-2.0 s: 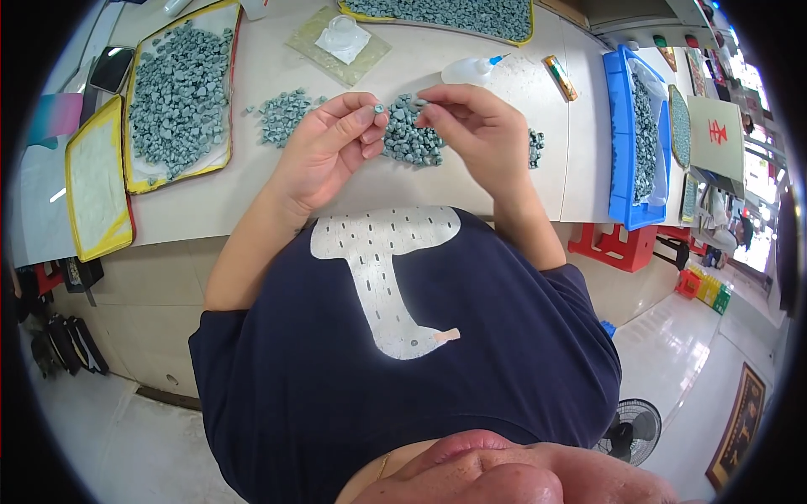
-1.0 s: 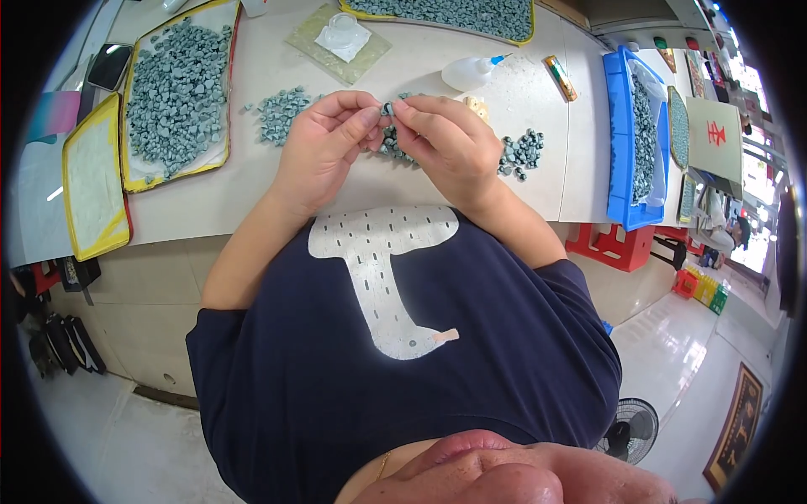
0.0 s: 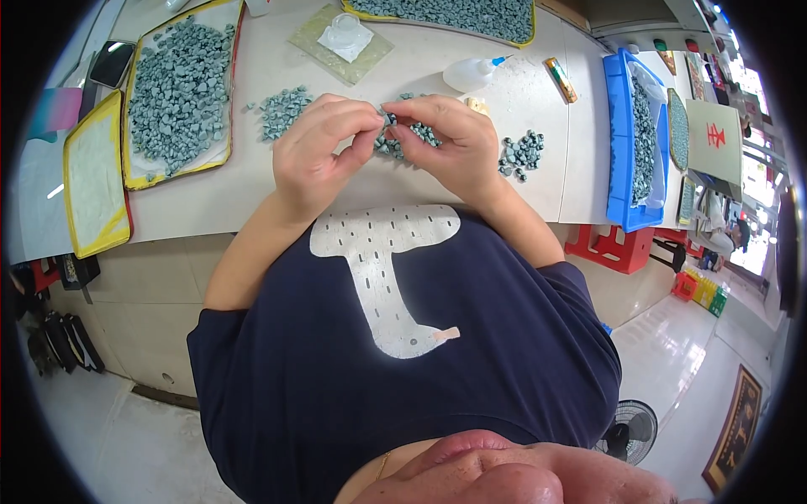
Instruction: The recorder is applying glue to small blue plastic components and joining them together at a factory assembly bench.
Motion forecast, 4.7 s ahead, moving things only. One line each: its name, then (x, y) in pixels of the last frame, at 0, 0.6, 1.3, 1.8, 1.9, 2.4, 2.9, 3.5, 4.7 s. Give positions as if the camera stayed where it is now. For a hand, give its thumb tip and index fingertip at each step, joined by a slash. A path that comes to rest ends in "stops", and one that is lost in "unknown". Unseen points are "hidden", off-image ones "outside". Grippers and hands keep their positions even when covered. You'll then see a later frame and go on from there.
white glue bottle with blue nozzle: (469, 74) (469, 74) (469, 74) (521, 76) (538, 74) (527, 82) (477, 103) (441, 98) (466, 60)
small blue plastic plug: hidden hidden hidden hidden hidden (397, 96) (371, 90) (341, 95) (369, 97)
left hand: (373, 125)/(378, 115) (352, 108)/(350, 96) (330, 91)/(330, 72) (322, 101)/(325, 75) (354, 104)/(371, 81) (386, 101)/(395, 87) (363, 94)/(368, 85) (337, 94)/(338, 86) (362, 100)/(364, 93)
right hand: (398, 127)/(387, 104) (513, 80)/(518, 56) (514, 75)/(527, 42) (548, 95)/(560, 72) (569, 95)/(576, 70) (537, 98)/(553, 58) (476, 118)/(490, 73) (440, 108)/(434, 70) (505, 84)/(512, 69)

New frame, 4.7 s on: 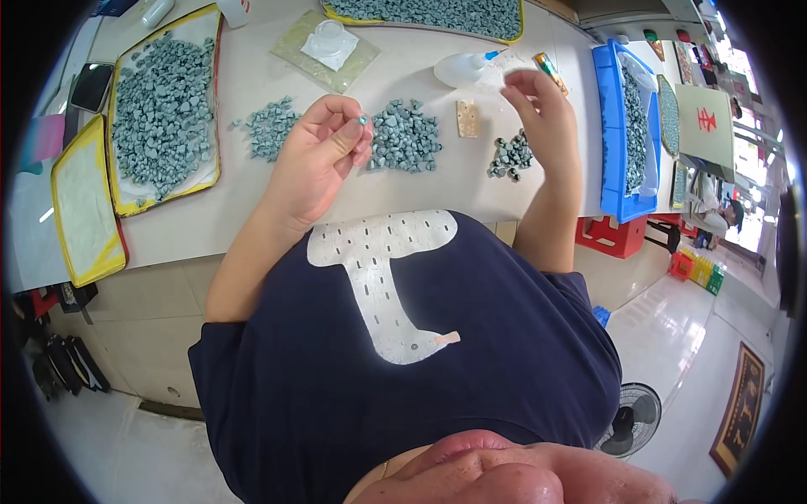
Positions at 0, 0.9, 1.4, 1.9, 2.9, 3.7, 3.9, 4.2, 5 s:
small blue plastic plug: (362, 120) (354, 117) (337, 118) (331, 121) (360, 121) (365, 132) (371, 133) (377, 131) hidden
blue plastic shell piece: hidden (376, 69) (360, 80) (344, 92) (362, 126) (369, 134) (376, 136) (382, 133) hidden
left hand: (355, 123)/(356, 116) (349, 123)/(350, 116) (331, 124)/(330, 115) (324, 127)/(326, 118) (345, 129)/(352, 116) (356, 141)/(351, 128) (358, 142)/(359, 135) (363, 144)/(366, 133) (343, 143)/(341, 129)
right hand: (500, 92)/(507, 75) (472, 116)/(465, 106) (394, 97)/(376, 83) (362, 97)/(357, 82) (380, 128)/(375, 119) (379, 140)/(384, 137) (388, 142)/(394, 136) (394, 141)/(396, 133) (459, 147)/(462, 134)

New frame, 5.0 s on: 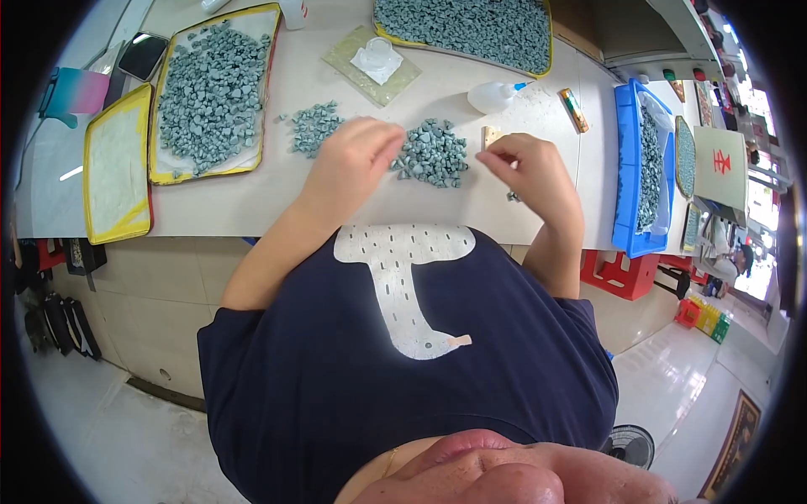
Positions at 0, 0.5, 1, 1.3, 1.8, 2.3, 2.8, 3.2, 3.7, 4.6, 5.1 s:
white glue bottle with blue nozzle: (492, 97) (493, 100) (493, 116) (504, 111) (515, 127) (497, 129) (475, 130) (470, 128) (519, 102) (485, 99) (485, 99)
small blue plastic plug: hidden hidden hidden hidden (400, 130) (408, 115) (395, 119) (395, 120) (404, 119) (417, 131) (413, 131)
blue plastic shell piece: hidden hidden hidden hidden hidden hidden hidden hidden hidden (545, 162) (475, 128)
left hand: (392, 143)/(392, 131) (342, 118)/(344, 103) (386, 112)/(389, 109) (374, 105)/(390, 98) (388, 121)/(400, 132) (397, 103)/(412, 122) (386, 112)/(401, 120) (385, 113)/(400, 121) (395, 113)/(408, 127) (407, 124)/(419, 141) (405, 126)/(419, 139)
right hand: (484, 160)/(488, 150) (476, 109)/(498, 96) (475, 120)/(488, 94) (482, 125)/(497, 88) (486, 146)/(509, 106) (485, 151)/(506, 109) (474, 146)/(479, 112) (471, 140)/(472, 111) (499, 111)/(521, 90) (546, 158)/(551, 152) (482, 135)/(482, 122)

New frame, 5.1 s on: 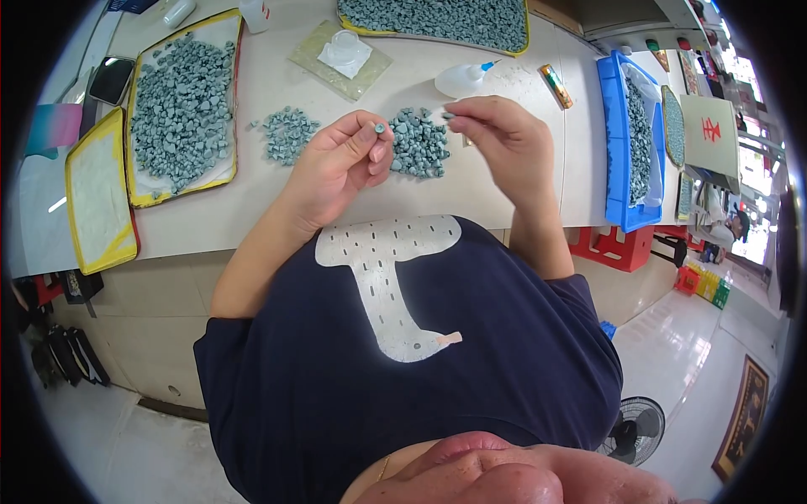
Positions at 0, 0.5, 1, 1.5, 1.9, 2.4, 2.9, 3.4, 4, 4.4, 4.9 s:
small tan pad: (467, 137) (467, 137) (467, 137) (467, 137) (467, 137) (467, 137) (469, 136) (399, 148) (378, 152) (404, 146) (454, 141)
blue plastic shell piece: (448, 116) (394, 125) (379, 127) (375, 132) (377, 129) hidden hidden hidden hidden hidden hidden
left hand: (369, 122)/(386, 135) (365, 124)/(381, 133) (363, 125)/(373, 138) (361, 132)/(363, 139) (365, 136)/(358, 131) (367, 137)/(360, 133) (358, 136)/(354, 134) (364, 142)/(358, 141) (369, 148)/(363, 146) (368, 146)/(361, 145) (365, 141)/(358, 142)
right hand: (457, 122)/(455, 108) (405, 138)/(401, 121) (393, 138)/(391, 128) (383, 143)/(381, 132) (398, 138)/(391, 124) (466, 112)/(474, 113) (469, 122)/(488, 114) (416, 135)/(409, 122) (392, 132)/(393, 123) (419, 127)/(422, 118) (462, 123)/(466, 113)

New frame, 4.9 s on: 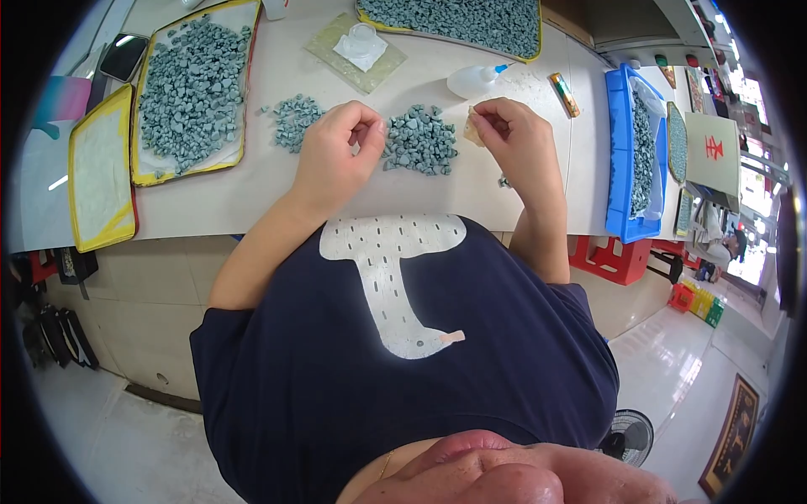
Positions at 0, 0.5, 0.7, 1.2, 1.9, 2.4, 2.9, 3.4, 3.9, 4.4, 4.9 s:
white glue bottle with blue nozzle: (473, 82) (473, 82) (477, 81) (491, 85) (475, 98) (469, 104) (466, 103) (462, 112) (458, 120) stops
small blue plastic plug: hidden hidden hidden hidden (348, 93) (348, 103) (359, 106) (371, 110) (381, 118) stops
left hand: (381, 127)/(374, 127) (377, 134)/(372, 131) (348, 115)/(344, 107) (326, 111)/(325, 100) (344, 99)/(352, 89) (345, 105)/(354, 90) (355, 103)/(362, 97) (363, 111)/(384, 99) (367, 124)/(377, 110) stops
right hand: (477, 117)/(480, 108) (481, 104)/(500, 78) (463, 92)/(483, 67) (473, 87)/(483, 74) (457, 106)/(465, 85) (448, 114)/(458, 87) (444, 119)/(458, 86) (443, 132)/(459, 92) (450, 141)/(462, 100) (462, 136)/(466, 101) (465, 133)/(464, 104)

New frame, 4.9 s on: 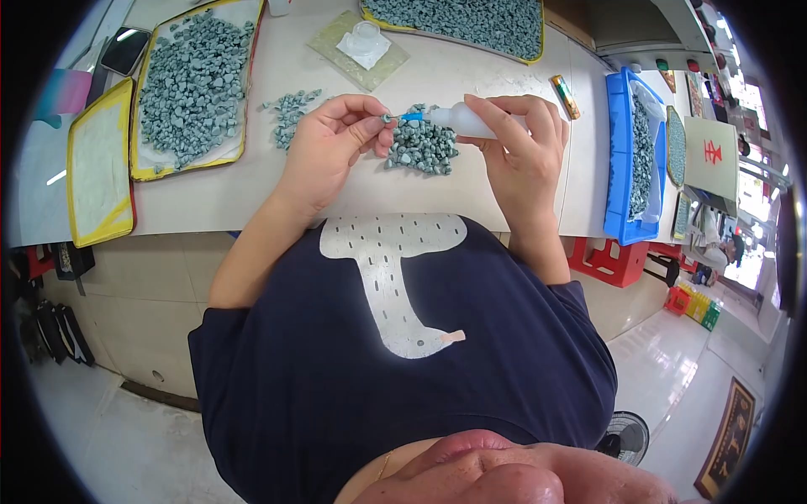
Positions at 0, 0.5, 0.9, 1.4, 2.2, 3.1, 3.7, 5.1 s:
white glue bottle with blue nozzle: (467, 120) (523, 94) (514, 91) (505, 91) stops
small blue plastic plug: (386, 118) (394, 121) (416, 129) (416, 139) (411, 144) (410, 139) (410, 136) (416, 131)
blue plastic shell piece: hidden hidden hidden (531, 156) (471, 136) (422, 132) stops
left hand: (377, 120)/(384, 110) (386, 124)/(393, 118) (405, 131)/(413, 127) (409, 145)/(412, 138) (400, 151)/(401, 138) (398, 145)/(403, 130) (399, 143)/(404, 130) (403, 137)/(409, 127)
right hand: (471, 131)/(471, 102) (507, 100)/(527, 83) (512, 100)/(522, 91) (537, 157)/(538, 148) (470, 144)/(472, 127) (433, 140)/(432, 125) (424, 139)/(430, 135) (425, 137)/(429, 129)

